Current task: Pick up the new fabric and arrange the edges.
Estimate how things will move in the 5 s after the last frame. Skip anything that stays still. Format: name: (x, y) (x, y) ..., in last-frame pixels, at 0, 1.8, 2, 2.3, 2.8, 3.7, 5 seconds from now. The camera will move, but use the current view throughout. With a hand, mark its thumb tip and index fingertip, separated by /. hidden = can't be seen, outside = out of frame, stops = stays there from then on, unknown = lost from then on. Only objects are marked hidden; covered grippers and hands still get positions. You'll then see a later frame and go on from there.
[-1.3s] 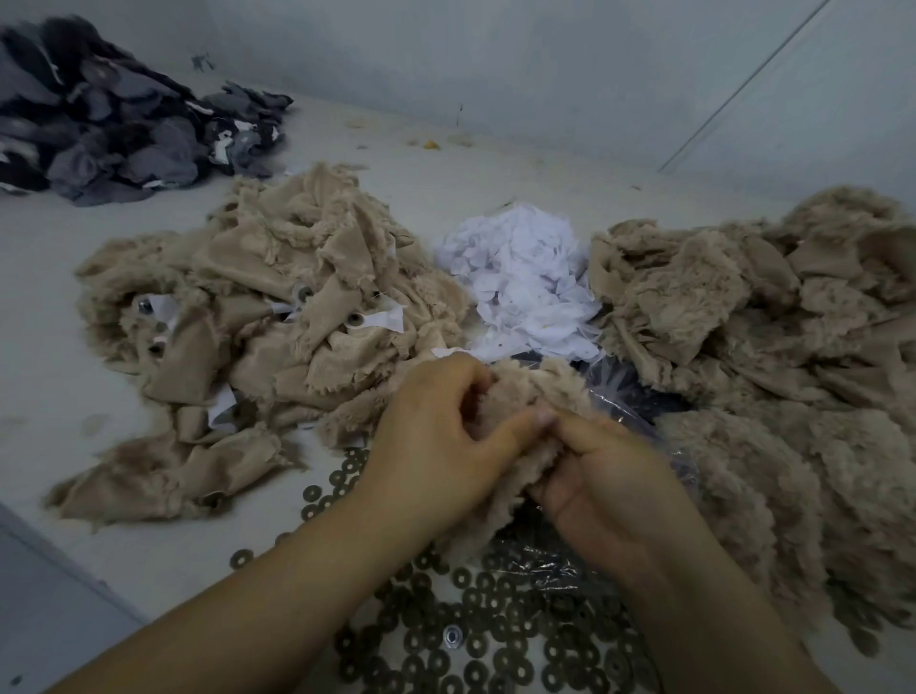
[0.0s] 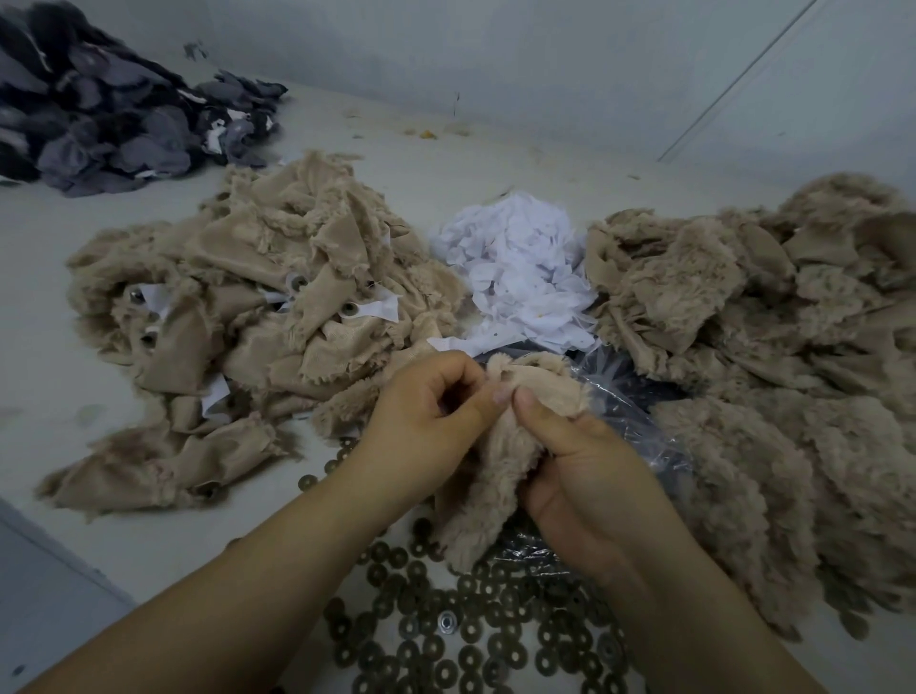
tan furry fabric piece: (501, 451) (512, 446) (516, 450) (519, 434) (523, 449) (526, 458) (541, 458)
small black plastic toy eye: hidden hidden hidden (599, 398) hidden hidden (573, 393)
left hand: (501, 378)/(487, 410) (508, 381)/(504, 395) (514, 385)/(512, 401) (518, 381)/(501, 387) (522, 395)/(516, 401) (520, 394)/(516, 411) (543, 422)/(509, 408)

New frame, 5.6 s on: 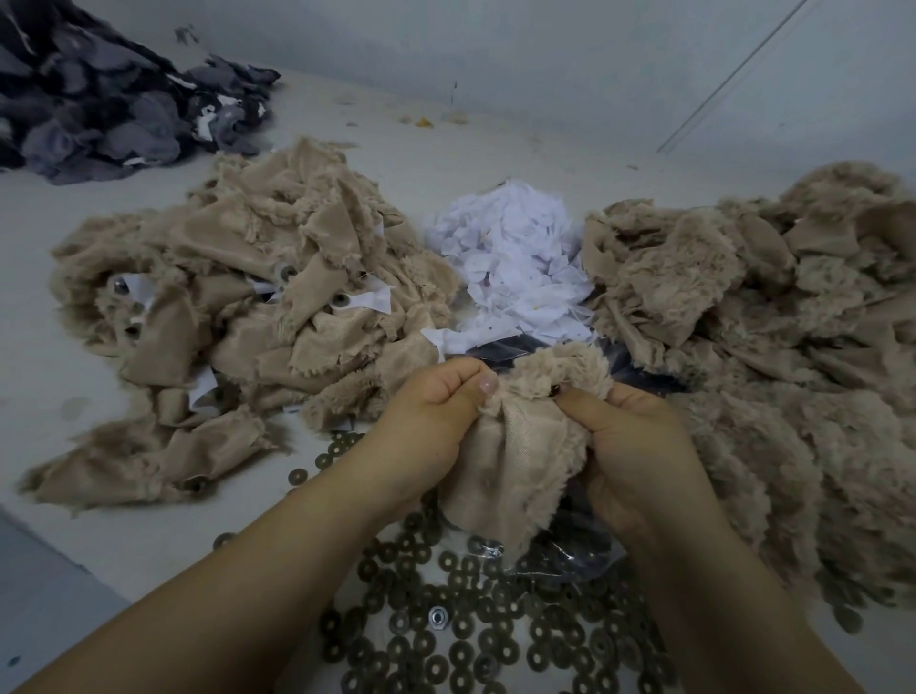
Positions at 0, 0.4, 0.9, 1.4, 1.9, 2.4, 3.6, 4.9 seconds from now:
tan furry fabric piece: (518, 446) (507, 467) (509, 450) (509, 453) (545, 421) (543, 419) (529, 409) (527, 417)
small black plastic toy eye: (555, 389) (553, 402) (548, 404) (543, 407) (594, 370) (590, 373) (564, 387) (551, 395)
left hand: (496, 369)/(491, 413) (542, 439)/(494, 418) (503, 387)/(493, 412) (419, 464)/(410, 456) (424, 460)/(424, 459) (570, 607)/(585, 584) (538, 527)/(554, 543) (496, 553)/(502, 554)
right hand: (546, 394)/(535, 381) (542, 396)/(538, 376) (534, 399)/(542, 378) (538, 388)/(565, 359) (603, 352)/(645, 316) (599, 352)/(639, 317) (573, 364)/(603, 325) (560, 369)/(588, 329)

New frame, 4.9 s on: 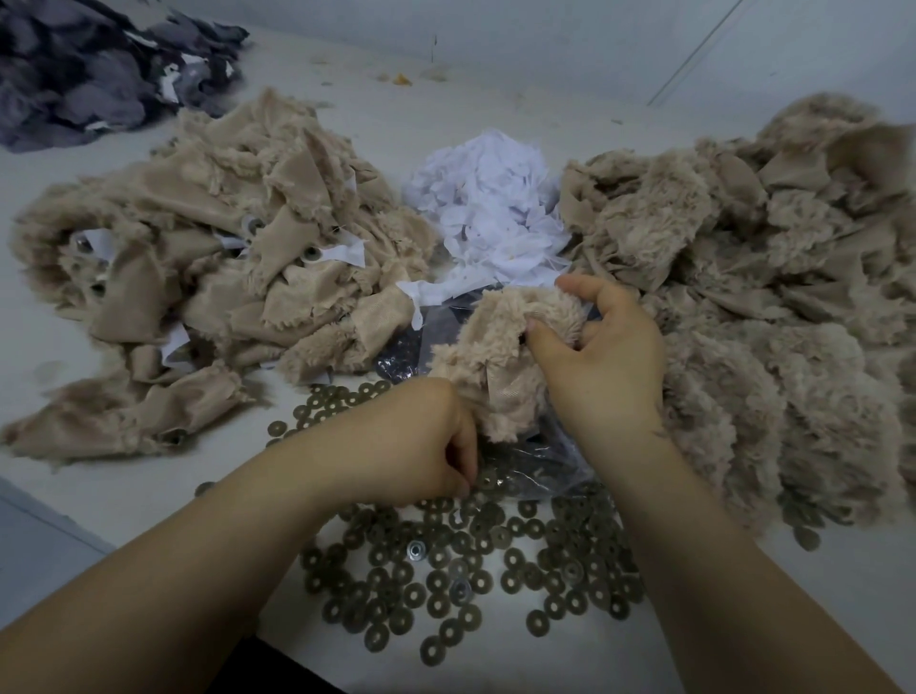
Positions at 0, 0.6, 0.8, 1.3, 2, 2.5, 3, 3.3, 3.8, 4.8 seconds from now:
tan furry fabric piece: (501, 361) (497, 362) (498, 360) (528, 333) (531, 329) (532, 329) (512, 384) (509, 384) (504, 384) (498, 373)
left hand: (471, 490)/(477, 490) (489, 491)/(493, 497) (493, 477)/(499, 483) (504, 338)/(516, 338) (486, 337)/(499, 341) (499, 346)/(509, 335) (501, 352)/(503, 326) (502, 347)/(491, 344) (511, 348)/(500, 337) (496, 310)/(478, 335)
right hand: (532, 311)/(560, 270) (530, 313)/(557, 272) (528, 313)/(556, 272) (517, 328)/(538, 282) (510, 324)/(535, 286) (515, 321)/(540, 288) (509, 318)/(522, 298) (499, 324)/(500, 307) (506, 325)/(500, 304) (496, 320)/(507, 297)

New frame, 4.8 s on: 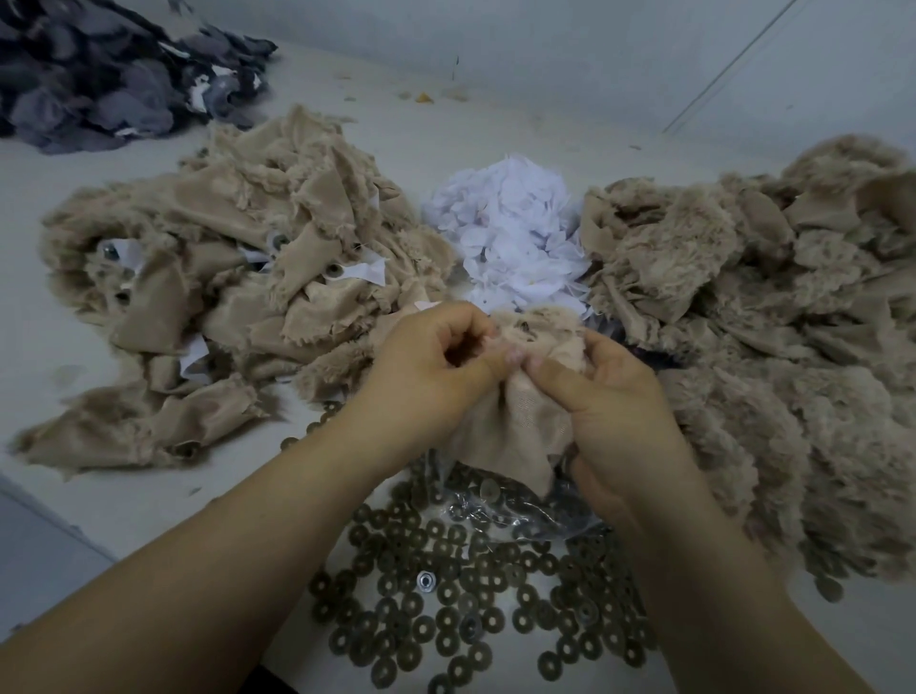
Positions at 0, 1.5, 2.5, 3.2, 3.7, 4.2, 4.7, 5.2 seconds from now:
tan furry fabric piece: (518, 403) (501, 418) (462, 417) (417, 399) (418, 396) (431, 376) (437, 385) (452, 388)
left hand: (519, 340)/(501, 364) (509, 339)/(505, 365) (457, 329)/(463, 360) (409, 320)/(425, 336) (411, 317)/(420, 331) (419, 296)/(433, 314) (433, 310)/(437, 327) (441, 311)/(450, 330)
right hand: (519, 350)/(528, 324) (509, 350)/(475, 349) (489, 355)/(442, 363) (569, 398)/(563, 390) (496, 420)/(493, 414) (526, 407)/(536, 388) (518, 387)/(517, 386) (497, 361)/(489, 340)

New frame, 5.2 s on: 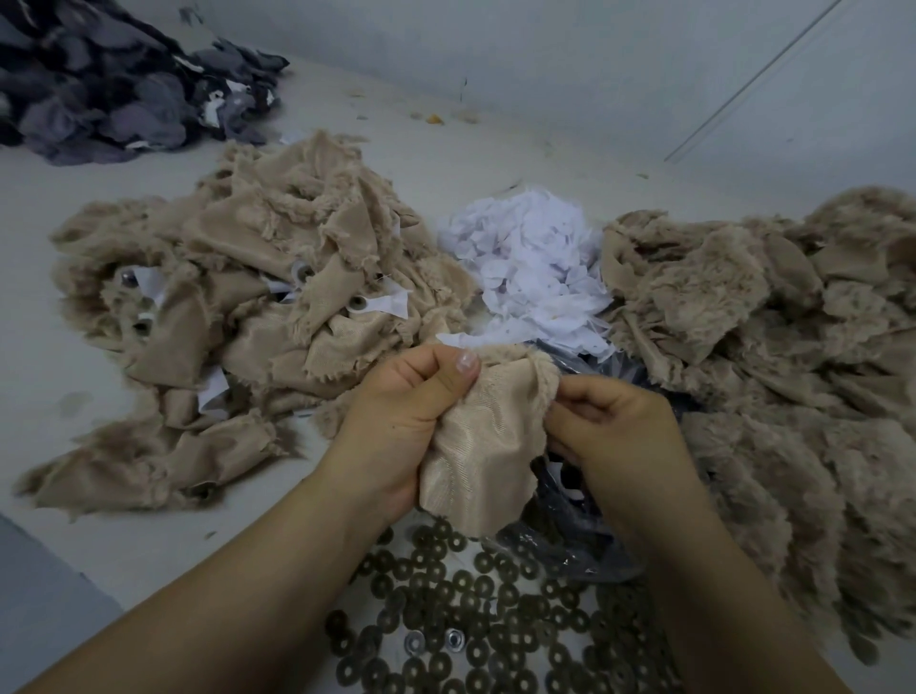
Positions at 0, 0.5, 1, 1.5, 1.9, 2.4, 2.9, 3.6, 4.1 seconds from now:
tan furry fabric piece: (487, 436) (523, 451) (527, 454) (520, 450) (522, 446) (519, 446) (520, 446) (526, 447) (529, 449)
left hand: (481, 359)/(488, 378) (524, 408)/(516, 384) (528, 413)/(521, 398) (522, 406)/(518, 393) (528, 398)/(516, 384) (515, 385)/(514, 397) (508, 377)/(514, 393) (530, 403)/(523, 405) (529, 412)/(520, 404)
right hand: (529, 405)/(525, 386) (516, 408)/(495, 393) (524, 410)/(502, 393) (524, 390)/(506, 393) (541, 389)/(518, 384) (531, 385)/(513, 385) (528, 394)/(508, 382) (531, 397)/(520, 395) (536, 396)/(517, 398)

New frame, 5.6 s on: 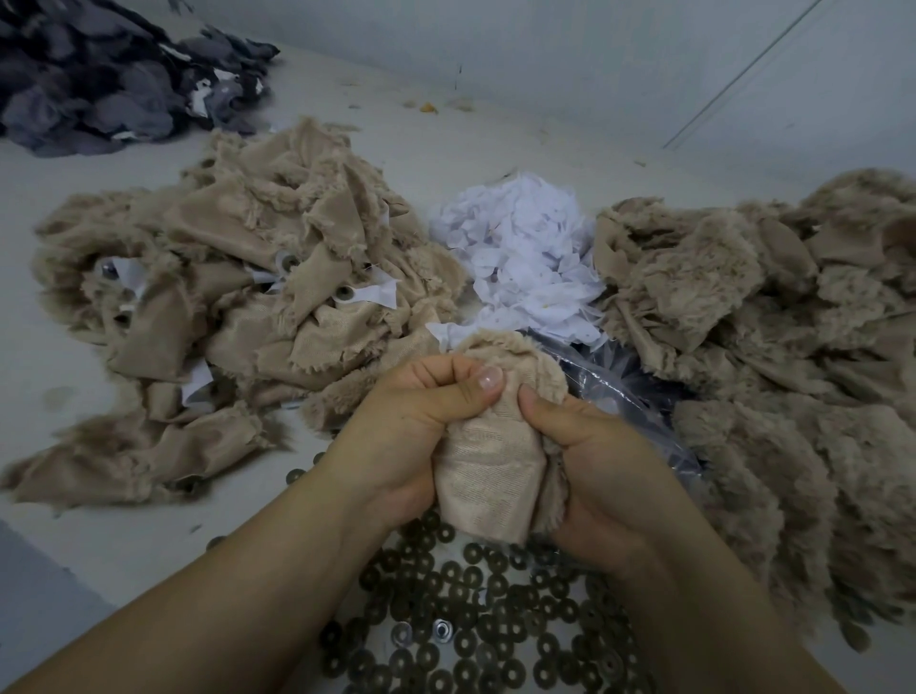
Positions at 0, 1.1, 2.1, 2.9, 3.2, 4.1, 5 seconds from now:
right hand: (507, 391)/(464, 383) (508, 396)/(492, 366) (516, 393)/(502, 385) (510, 388)/(499, 399) (521, 391)/(496, 380) (530, 389)/(504, 364) (522, 379)/(491, 382)

